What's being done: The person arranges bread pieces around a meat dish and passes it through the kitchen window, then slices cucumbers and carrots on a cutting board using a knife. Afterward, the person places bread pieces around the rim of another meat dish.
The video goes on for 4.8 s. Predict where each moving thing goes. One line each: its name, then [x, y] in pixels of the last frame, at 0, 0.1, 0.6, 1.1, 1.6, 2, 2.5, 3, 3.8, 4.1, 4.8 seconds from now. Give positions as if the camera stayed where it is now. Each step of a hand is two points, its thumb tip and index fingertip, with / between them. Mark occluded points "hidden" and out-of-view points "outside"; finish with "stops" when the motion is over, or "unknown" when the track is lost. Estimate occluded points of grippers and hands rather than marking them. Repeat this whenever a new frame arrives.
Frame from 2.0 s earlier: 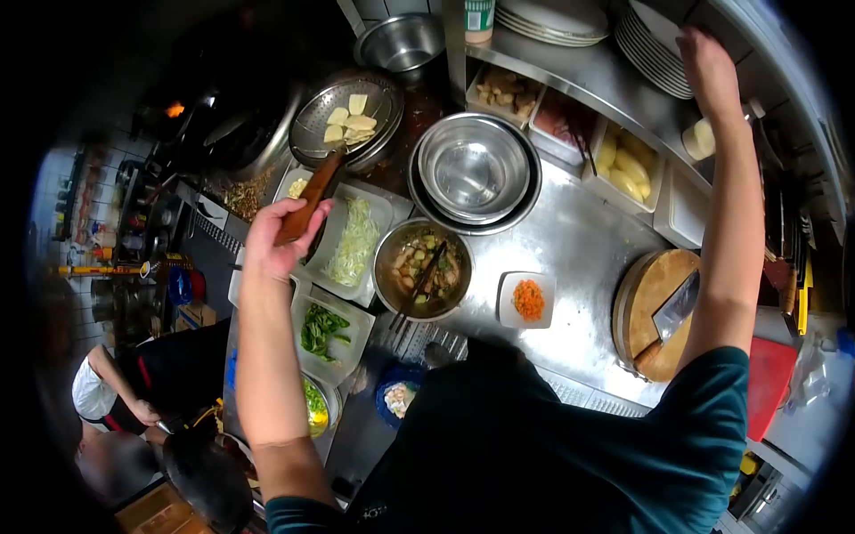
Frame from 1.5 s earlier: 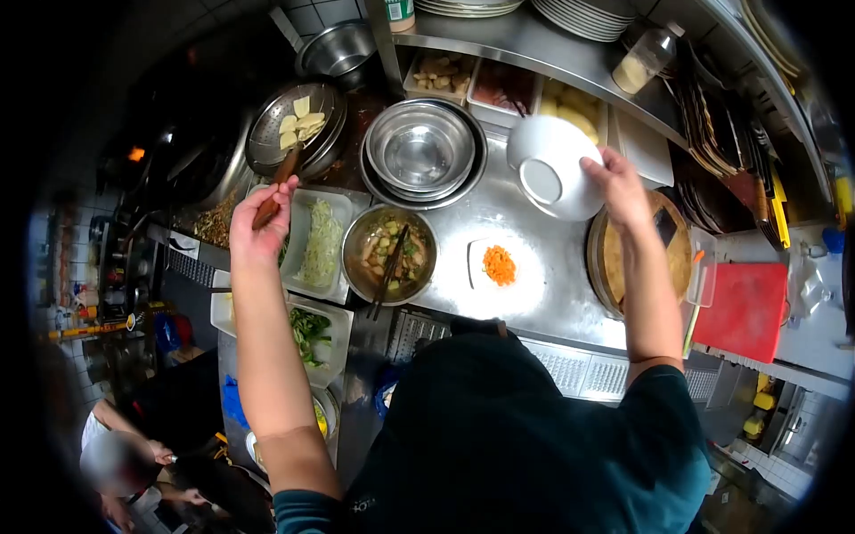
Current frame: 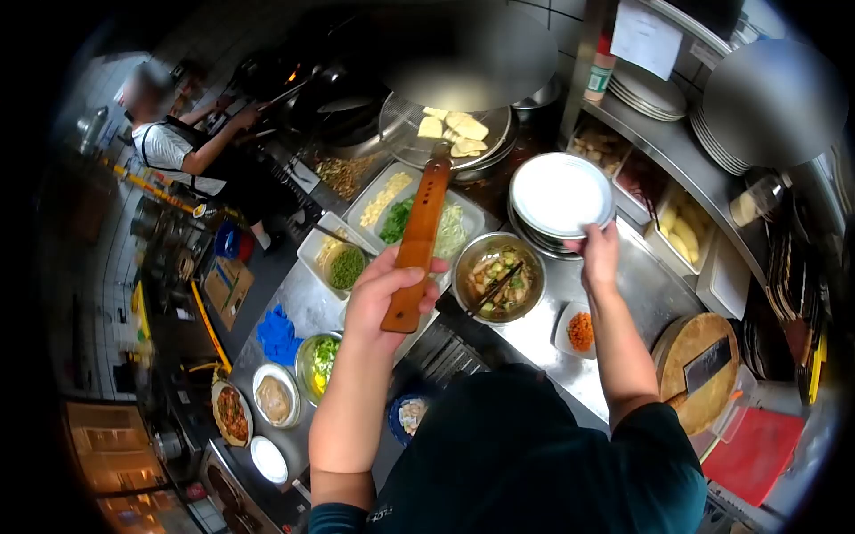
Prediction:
mesh strainer with wooden handle: [440, 154] [439, 156] [269, 287] [260, 495] [263, 492] [262, 481] [248, 479] [213, 460] [640, 198] [519, 184] [459, 134]
small white bowl: [561, 195] [560, 195] [646, 312] [639, 299] [631, 297] [634, 300] [637, 303] [641, 307] stops
left hand: [416, 270]/[424, 244] [411, 270]/[421, 243] [308, 431]/[304, 408] [309, 506]/[303, 506] [312, 494]/[308, 497] [315, 496]/[309, 500] [313, 500]/[304, 503] [300, 477]/[288, 479] [607, 389]/[611, 359] [577, 382]/[568, 350] [494, 383]/[498, 372]
right hand: [591, 227]/[593, 217] [593, 228]/[595, 217] [644, 336]/[642, 329] [609, 307]/[610, 303] [570, 295]/[578, 287] [520, 285]/[532, 273] [542, 286]/[559, 272] [603, 319]/[625, 307] [652, 433]/[678, 416] [658, 425]/[681, 406] [652, 383]/[671, 362]

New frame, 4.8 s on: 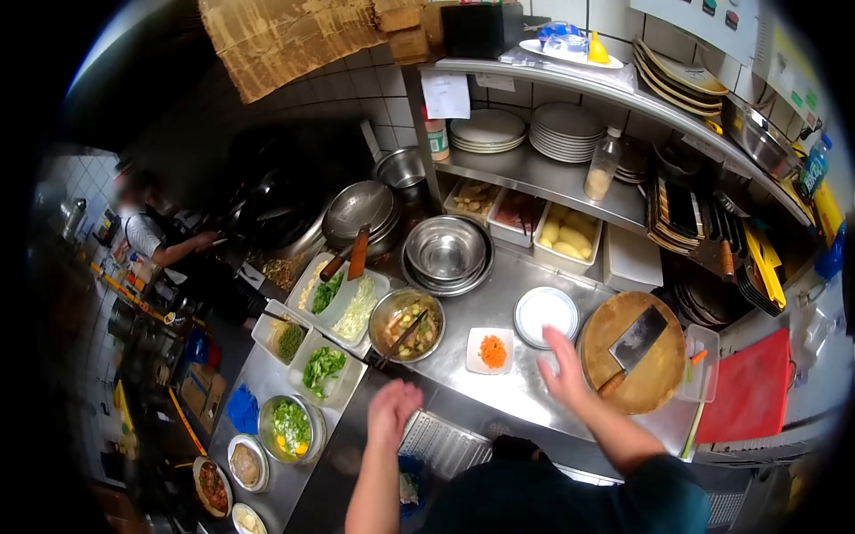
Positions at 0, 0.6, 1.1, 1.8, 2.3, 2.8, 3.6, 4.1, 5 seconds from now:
paper order ticket: [496, 81] [489, 90] [293, 354] [258, 512] [276, 495] [263, 502] hidden hidden [216, 496]
pale bread piece: hidden hidden hidden hidden hidden hidden [227, 525] [189, 482] [199, 464]
pale bread piece: hidden hidden hidden hidden hidden hidden [250, 516] [212, 481] [204, 460]
left hand: [397, 393]/[400, 385] [404, 517]/[405, 519] outside outside outside outside/[233, 530] [223, 526]/[220, 523] [186, 486]/[184, 483] [203, 506]/[202, 502]
right hand: [540, 356]/[546, 330] [498, 97]/[501, 95] [322, 345]/[322, 338] [261, 504]/[262, 502] [278, 491]/[279, 489] [267, 501]/[266, 496] [246, 521]/[242, 516] [206, 484]/[204, 480] [219, 492]/[215, 488]

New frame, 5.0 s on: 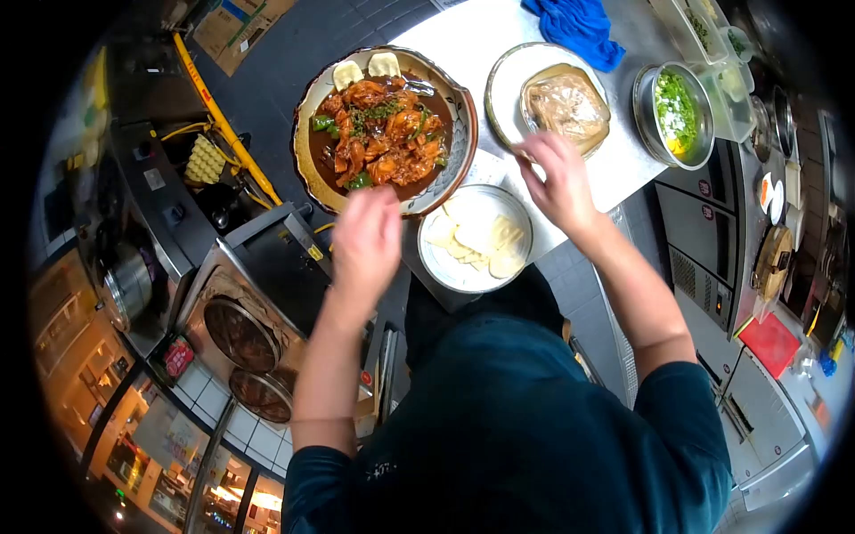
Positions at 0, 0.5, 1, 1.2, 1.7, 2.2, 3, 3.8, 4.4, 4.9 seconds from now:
pale bread piece: hidden hidden [408, 235] [317, 185] [300, 146] [309, 128] stops
pale bread piece: hidden [473, 236] [501, 190] [463, 114] [429, 78] stops
pale bread piece: hidden hidden hidden hidden hidden hidden [477, 251] [306, 162] [321, 185] [321, 185]
pale bread piece: hidden hidden hidden hidden hidden hidden [496, 249] [455, 135] stops
left hand: [394, 201]/[389, 190] [449, 249]/[437, 239] [414, 244]/[398, 225] [315, 197]/[312, 183] [286, 160]/[300, 152] [316, 173]/[327, 151] [467, 255]/[464, 244] [331, 195]/[326, 185] [395, 325]/[376, 308] [502, 396]/[501, 392]
right hand: [516, 160]/[514, 148] [479, 251]/[480, 238] [507, 197]/[505, 177] [477, 119]/[478, 108] [439, 78]/[445, 73] [504, 154]/[505, 140] [508, 263]/[503, 258] [462, 134]/[473, 117] [494, 240]/[481, 215] [531, 265]/[516, 244]

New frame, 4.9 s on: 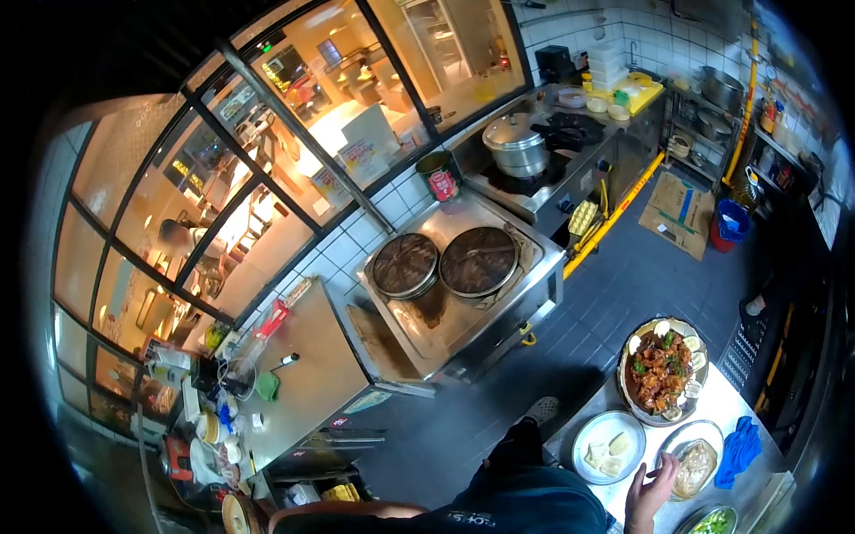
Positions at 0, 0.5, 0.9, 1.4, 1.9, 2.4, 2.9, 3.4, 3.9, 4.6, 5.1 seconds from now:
pale bread piece: hidden hidden hidden hidden hidden [623, 373] [629, 357] stops
pale bread piece: hidden hidden hidden hidden hidden [621, 449] [661, 417] [648, 409] stops
left hand: [439, 499]/[440, 498] [443, 494]/[444, 493] [431, 501]/[432, 501] [439, 471]/[436, 471] [607, 450]/[613, 441] [622, 375]/[620, 370] [631, 363]/[627, 348] [615, 422]/[621, 414] [621, 439]/[628, 438] [627, 386]/[635, 386] [609, 376]/[622, 363]
right hand: [647, 468]/[664, 451] [637, 453]/[650, 434] [637, 456]/[649, 439] [633, 487]/[643, 479] [613, 463]/[614, 460] [623, 458]/[627, 450] [669, 416]/[673, 416] [649, 416]/[652, 418] [610, 455]/[618, 450] [608, 453]/[613, 449] [596, 461]/[606, 454]

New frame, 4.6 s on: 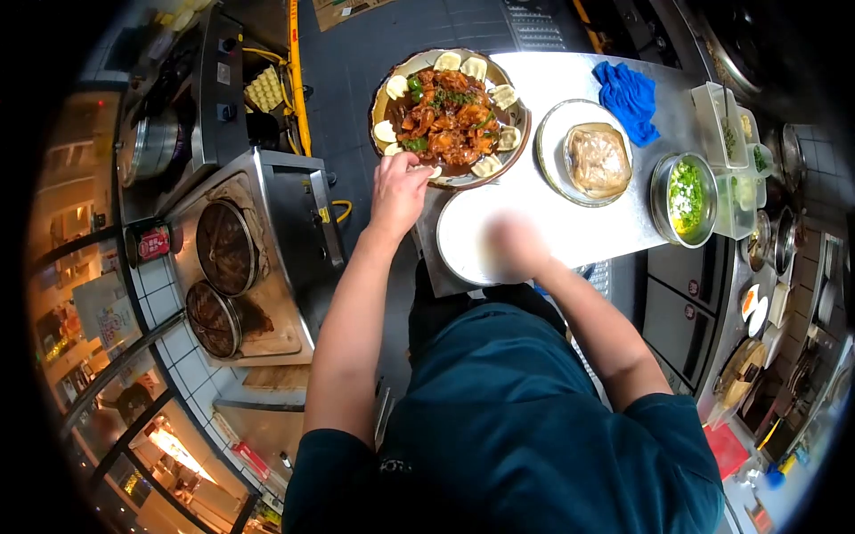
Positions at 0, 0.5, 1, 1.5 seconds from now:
pale bread piece: hidden hidden [485, 240] [447, 172]
left hand: [424, 179]/[431, 170] [394, 194]/[389, 171] [375, 210]/[366, 192] [373, 202]/[365, 184]
right hand: [494, 241]/[495, 230] [495, 252]/[496, 237] [490, 241]/[493, 230] [462, 183]/[457, 176]

